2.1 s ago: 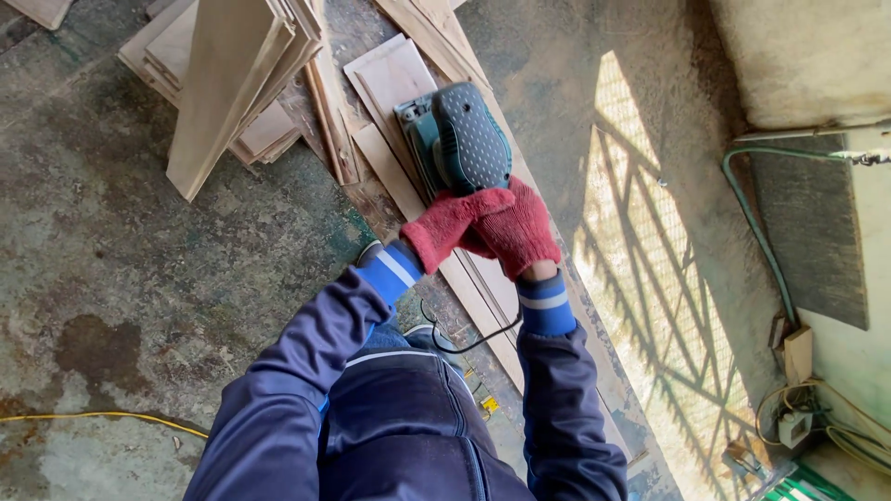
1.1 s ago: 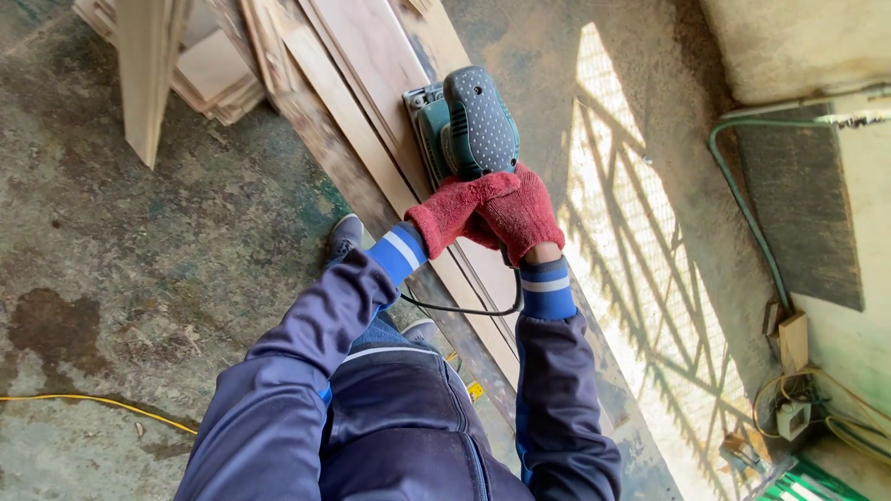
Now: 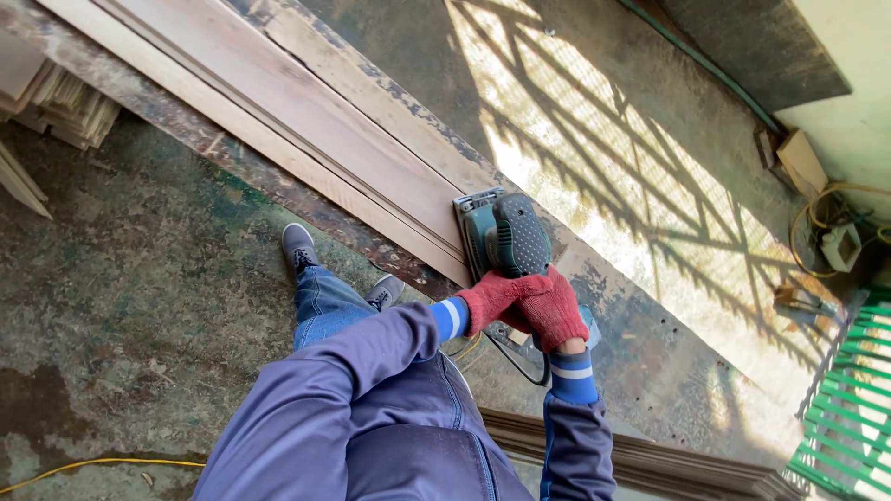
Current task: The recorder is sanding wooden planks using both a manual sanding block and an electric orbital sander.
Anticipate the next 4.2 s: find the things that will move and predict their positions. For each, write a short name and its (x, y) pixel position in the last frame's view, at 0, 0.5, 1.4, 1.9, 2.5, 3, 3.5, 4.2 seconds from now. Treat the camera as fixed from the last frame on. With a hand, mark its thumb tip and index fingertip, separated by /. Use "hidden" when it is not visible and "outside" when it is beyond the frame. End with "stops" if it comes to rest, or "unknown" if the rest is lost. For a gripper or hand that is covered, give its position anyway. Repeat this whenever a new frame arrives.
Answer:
teal electric orbital sander: (507, 239) (561, 278) (483, 218) (567, 272) (477, 209) (349, 123) (260, 8) (411, 161)
left hand: (571, 286)/(543, 281) (609, 335)/(577, 332) (509, 269)/(506, 263) (598, 324)/(574, 325) (550, 243)/(539, 248) (435, 146)/(420, 159) (307, 42)/(341, 60) (495, 199)/(470, 206)
right hand: (527, 274)/(526, 281) (564, 322)/(573, 322) (503, 262)/(500, 266) (557, 315)/(561, 321) (512, 242)/(518, 247) (392, 163)/(411, 171) (306, 58)/(320, 68) (435, 203)/(455, 209)

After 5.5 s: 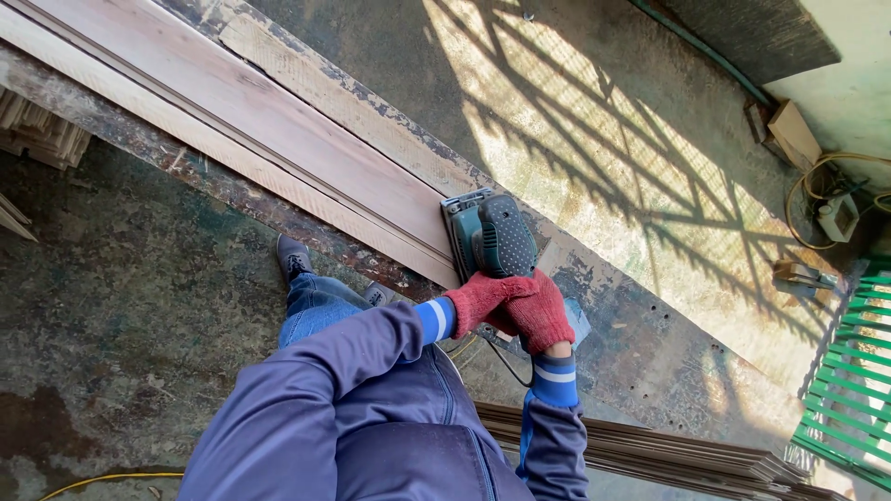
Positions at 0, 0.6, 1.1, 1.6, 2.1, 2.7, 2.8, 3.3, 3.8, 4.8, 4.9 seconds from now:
teal electric orbital sander: (493, 239) (556, 290) (641, 355) (636, 347) stops
light blue sandpaper piece: (576, 323) (576, 323) (576, 323) (576, 323) (571, 318) (376, 186) (316, 154) (168, 52) outside outside outside
long pale wooden plank: (271, 128) (271, 128) (271, 128) (271, 128) (271, 128) (271, 128) (271, 128) (271, 128) (316, 143) (257, 119) (273, 130)
left hand: (561, 291)/(523, 283) (586, 348)/(570, 347) (431, 256)/(429, 258) (368, 253)/(379, 251) (284, 245)/(298, 239) outside outside outside outside outside outside
right hand: (506, 280)/(515, 279) (561, 321)/(556, 332) (634, 373)/(637, 387) (621, 354)/(673, 356) (553, 316)/(575, 317) (347, 192)/(385, 180) (287, 168)/(326, 150) (167, 109)/(182, 71) (46, 47)/outside outside outside

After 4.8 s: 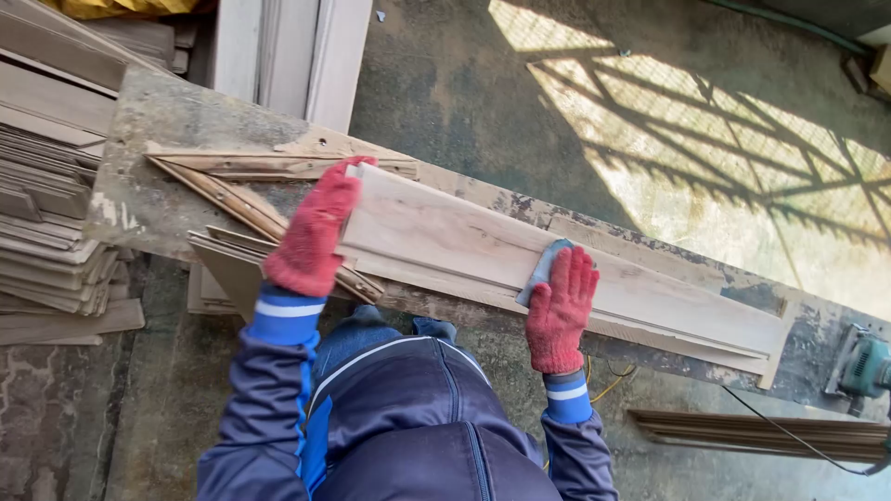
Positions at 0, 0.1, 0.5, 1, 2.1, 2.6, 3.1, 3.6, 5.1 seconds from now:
light blue sandpaper piece: (544, 270) (510, 259) (392, 225) (367, 220) (364, 228) (343, 227) (430, 252) (554, 271) (533, 282)
long pale wooden plank: (557, 273) (558, 273) (554, 274) (553, 273) (551, 285) (547, 282) (552, 286) (542, 288) (522, 282)
left hand: (357, 209)/(364, 162) (368, 256)/(365, 175) (284, 177)/(353, 157) (270, 177)/(354, 159) (262, 194)/(346, 170) (267, 200)/(341, 174) (279, 198)/(348, 181) (340, 216)/(345, 196) (304, 283)/(330, 217)
right hand: (534, 288)/(557, 249) (499, 278)/(518, 234) (367, 269)/(382, 210) (337, 264)/(350, 205) (340, 280)/(352, 222) (320, 275)/(331, 217) (408, 276)/(425, 226) (534, 271)/(553, 244) (512, 310)/(536, 267)

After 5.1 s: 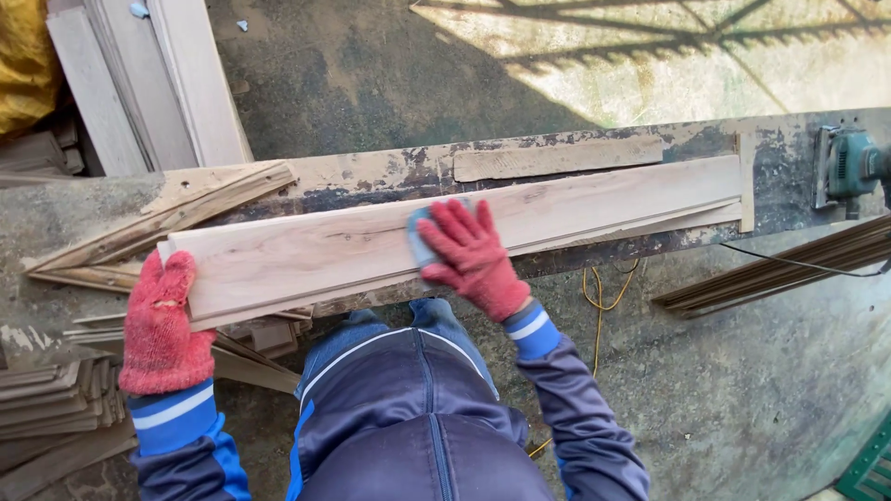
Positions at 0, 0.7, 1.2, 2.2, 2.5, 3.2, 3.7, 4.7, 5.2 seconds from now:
light blue sandpaper piece: (427, 235) (472, 216) (474, 211) (435, 235) (545, 214) (411, 233) (404, 252) (528, 226) (535, 217)
long pale wooden plank: (459, 232) (452, 234) (454, 243) (452, 236) (458, 246) (460, 236) (480, 247) (469, 237) (453, 241)
left hand: (209, 331)/(191, 260) (206, 343)/(186, 271) (212, 348)/(191, 285) (186, 344)/(188, 273) (195, 321)/(179, 277) (243, 297)/(235, 288) (258, 313)/(262, 319) (400, 225)/(374, 199) (397, 226)/(373, 201)
right hand: (420, 271)/(423, 220) (469, 233)/(473, 189) (475, 222)/(481, 183) (442, 253)/(447, 210) (537, 228)/(544, 201) (407, 248)/(414, 211) (398, 265)/(405, 231) (520, 242)/(533, 211) (521, 239)/(528, 203)

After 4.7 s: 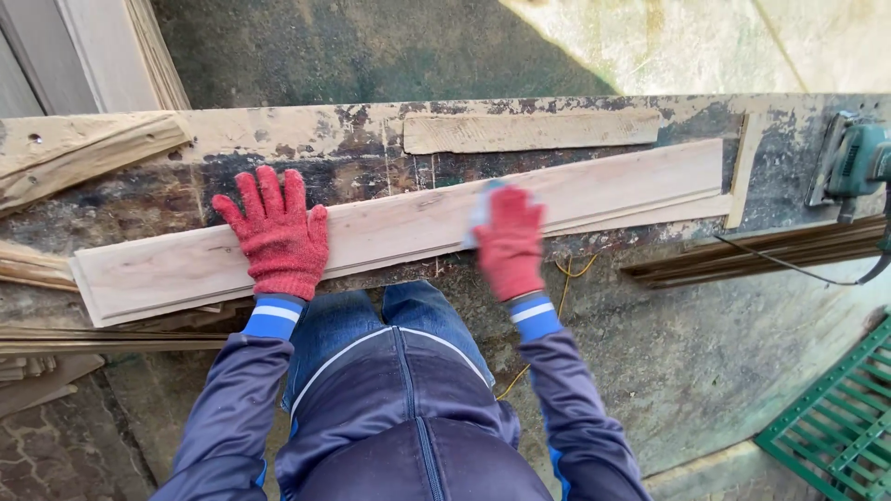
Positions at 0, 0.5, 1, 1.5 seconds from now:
light blue sandpaper piece: (487, 210) (496, 202) (479, 194) (483, 188)
long pale wooden plank: (411, 225) (390, 230) stops
left hand: (323, 208)/(290, 172) (320, 209)/(289, 174) (311, 207)/(290, 210) (305, 205)/(286, 208)
right hand: (476, 229)/(495, 192) (478, 226)/(490, 183) (460, 209)/(473, 171) (470, 205)/(484, 165)

